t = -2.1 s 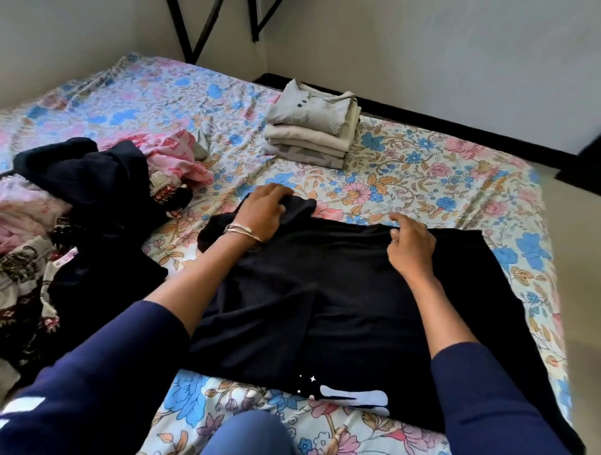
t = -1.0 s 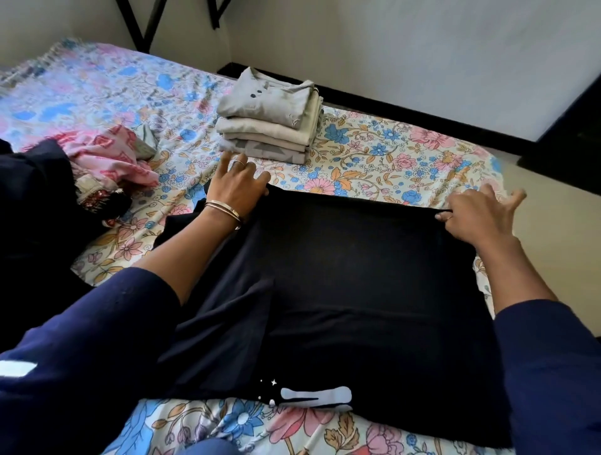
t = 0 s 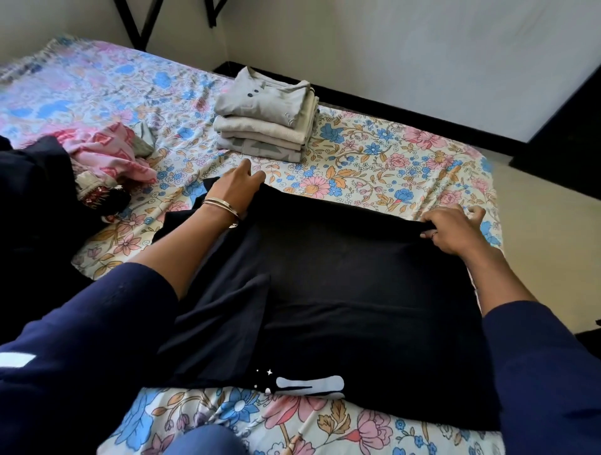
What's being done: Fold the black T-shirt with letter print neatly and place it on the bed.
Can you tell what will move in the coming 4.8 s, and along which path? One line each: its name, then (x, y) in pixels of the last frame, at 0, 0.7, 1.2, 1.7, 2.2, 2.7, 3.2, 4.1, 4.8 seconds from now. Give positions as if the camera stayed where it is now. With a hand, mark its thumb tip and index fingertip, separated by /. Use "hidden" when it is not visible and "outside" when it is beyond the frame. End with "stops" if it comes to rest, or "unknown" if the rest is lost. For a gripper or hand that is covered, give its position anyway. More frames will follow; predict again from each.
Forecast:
black T-shirt with letter print: (329, 300) (315, 328) (315, 338) (314, 325) (314, 328) (321, 331) (321, 332) (316, 335) (314, 334)
left hand: (254, 185)/(253, 181) (197, 343)/(222, 315) (218, 356)/(217, 350) (270, 270)/(271, 247) (266, 269)/(268, 257) (306, 323)/(302, 283) (301, 308)/(300, 279) (269, 289)/(276, 279) (150, 253)/(166, 238)
right hand: (427, 233)/(425, 224) (486, 372)/(464, 346) (492, 391)/(467, 355) (426, 290)/(422, 280) (445, 283)/(446, 270) (409, 341)/(432, 314) (469, 389)/(439, 374) (384, 330)/(398, 310) (189, 294)/(202, 278)

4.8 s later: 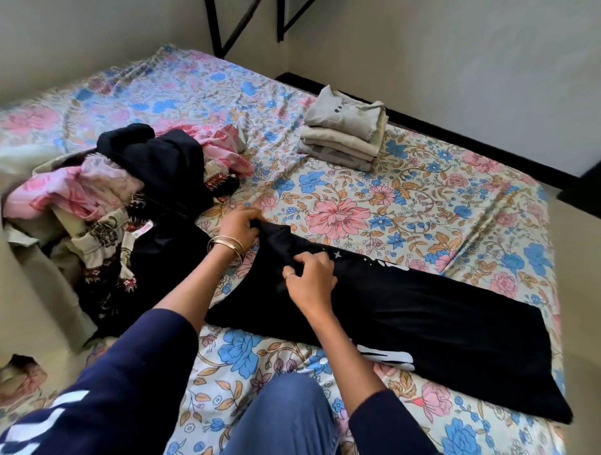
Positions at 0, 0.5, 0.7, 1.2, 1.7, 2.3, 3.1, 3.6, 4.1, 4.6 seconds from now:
black T-shirt with letter print: (385, 314) (385, 314) (384, 314) (385, 319) (388, 322) (394, 316) (407, 313) (401, 315) stops
left hand: (251, 231)/(264, 221) (233, 228)/(257, 220) (240, 232)/(246, 230) (282, 273)/(269, 261) (259, 273)/(267, 265) (273, 239)/(242, 220) (264, 224)/(253, 224) (315, 270)/(286, 259) (330, 294)/(301, 263) (302, 294)/(293, 274)
right hand: (290, 266)/(297, 256) (327, 265)/(316, 261) (301, 282)/(299, 274) (301, 296)/(298, 269) (278, 301)/(277, 274) (325, 283)/(339, 259) (360, 284)/(373, 260) (337, 287)/(356, 272) (343, 261)/(356, 251) (340, 255)/(351, 241)

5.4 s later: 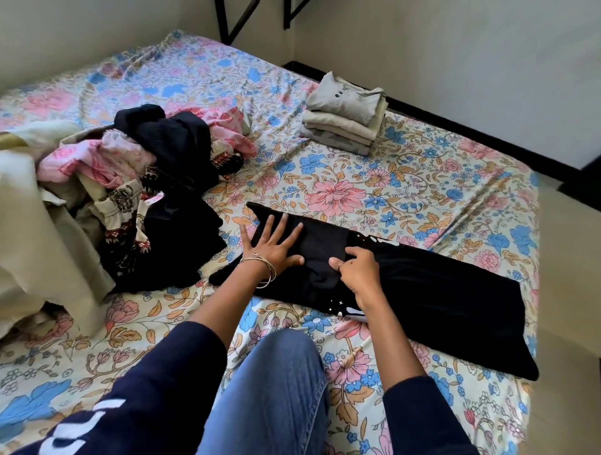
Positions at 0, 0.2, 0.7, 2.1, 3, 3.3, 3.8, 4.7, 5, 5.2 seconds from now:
black T-shirt with letter print: (385, 284) (391, 284) (386, 286) (376, 282) (368, 280) (368, 278) (365, 278) (336, 269) (344, 272) (357, 272)
left hand: (304, 254)/(302, 222) (305, 253)/(298, 215) (319, 278)/(320, 237) (435, 302)/(429, 301) (439, 327)/(449, 301) (439, 328)/(457, 307) (402, 260)/(405, 264) (332, 264)/(334, 258) (349, 262)/(357, 250) (373, 249)/(378, 233)
right hand: (331, 260)/(344, 252) (350, 257)/(357, 249) (322, 274)/(332, 246) (500, 311)/(498, 304) (473, 298)/(494, 289) (497, 313)/(518, 332) (473, 272)/(495, 262) (392, 287)/(403, 298) (419, 294)/(413, 300) (428, 274)/(418, 286)

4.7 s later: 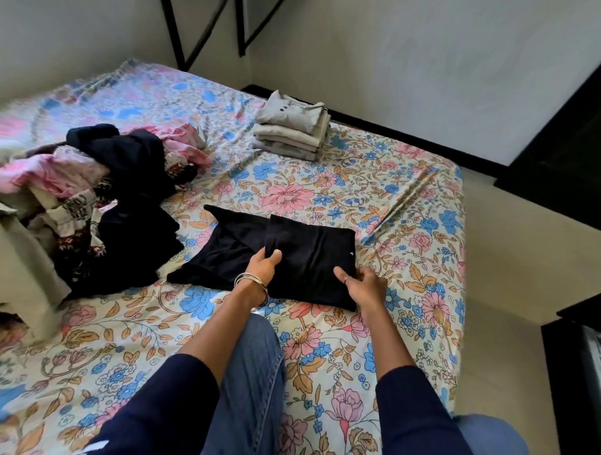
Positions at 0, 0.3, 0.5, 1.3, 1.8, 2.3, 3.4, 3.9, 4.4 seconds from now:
black T-shirt with letter print: (286, 258) (293, 260) (304, 258) (306, 258) (307, 260) (315, 259) (265, 255) (263, 252) (271, 245)
left hand: (281, 252)/(284, 248) (296, 249)/(303, 238) (314, 235)/(318, 221) (322, 259)/(318, 242) (314, 261)/(305, 230) (324, 264)/(333, 254) (251, 247)/(246, 223) (242, 253)/(218, 240) (245, 233)/(239, 237)
right hand: (337, 269)/(349, 278) (361, 273)/(357, 279) (362, 252)/(360, 267) (373, 301)/(382, 273) (361, 267)/(377, 273) (390, 258)/(399, 258) (265, 256)/(277, 234) (248, 294)/(261, 248) (250, 279)/(258, 246)

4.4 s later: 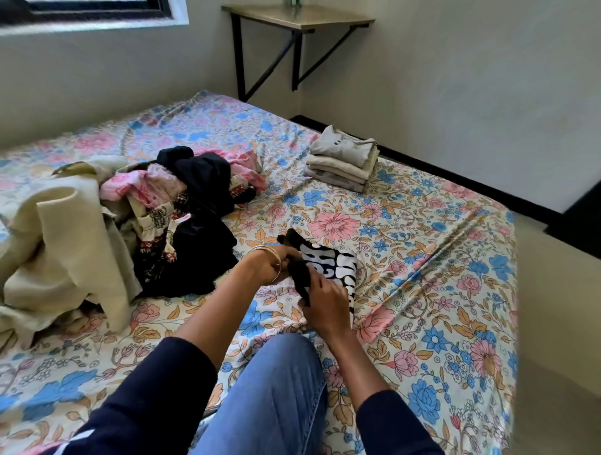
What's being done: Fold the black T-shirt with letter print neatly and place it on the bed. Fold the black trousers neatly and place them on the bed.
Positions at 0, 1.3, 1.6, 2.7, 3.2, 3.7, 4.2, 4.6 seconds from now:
black T-shirt with letter print: (321, 270) (401, 307) (359, 214) (346, 142) stops
black trousers: (205, 206) (205, 206) (205, 206) (205, 206) (210, 225) (222, 239) (228, 296) (231, 285)
left hand: (300, 256)/(295, 260) (371, 277)/(366, 274) (337, 205)/(336, 192) (280, 172)/(285, 171) (194, 216)/(190, 202) (261, 205)/(258, 206) (197, 183)/(201, 184) (212, 180)/(205, 171)
right hand: (299, 301)/(309, 270) (427, 301)/(431, 285) (382, 225)/(389, 201) (360, 198)/(356, 202) (290, 234)/(284, 237) (254, 244)/(254, 216) (286, 257)/(259, 248) (295, 243)/(282, 237)

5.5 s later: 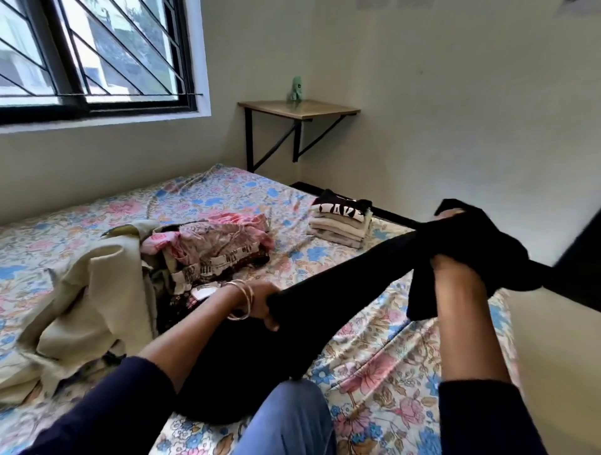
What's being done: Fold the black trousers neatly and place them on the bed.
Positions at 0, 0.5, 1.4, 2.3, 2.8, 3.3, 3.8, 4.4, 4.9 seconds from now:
black trousers: (338, 291) (310, 270) (411, 326) (393, 313) (380, 290) (393, 262) (397, 269) (389, 287) (384, 279)
left hand: (275, 323)/(272, 309) (326, 175)/(332, 180) (475, 282)/(463, 228) (430, 236)/(416, 222) (390, 187)/(387, 185) (366, 156)/(361, 152) (368, 129)/(363, 121) (336, 165)/(351, 154) (369, 145)/(346, 140)
right hand: (422, 262)/(413, 257) (294, 325)/(289, 294) (438, 237)/(451, 240) (448, 237)/(459, 239) (484, 282)/(490, 281) (538, 206)/(568, 202) (592, 170)/(596, 177) (548, 227)/(546, 208) (544, 183)/(568, 176)

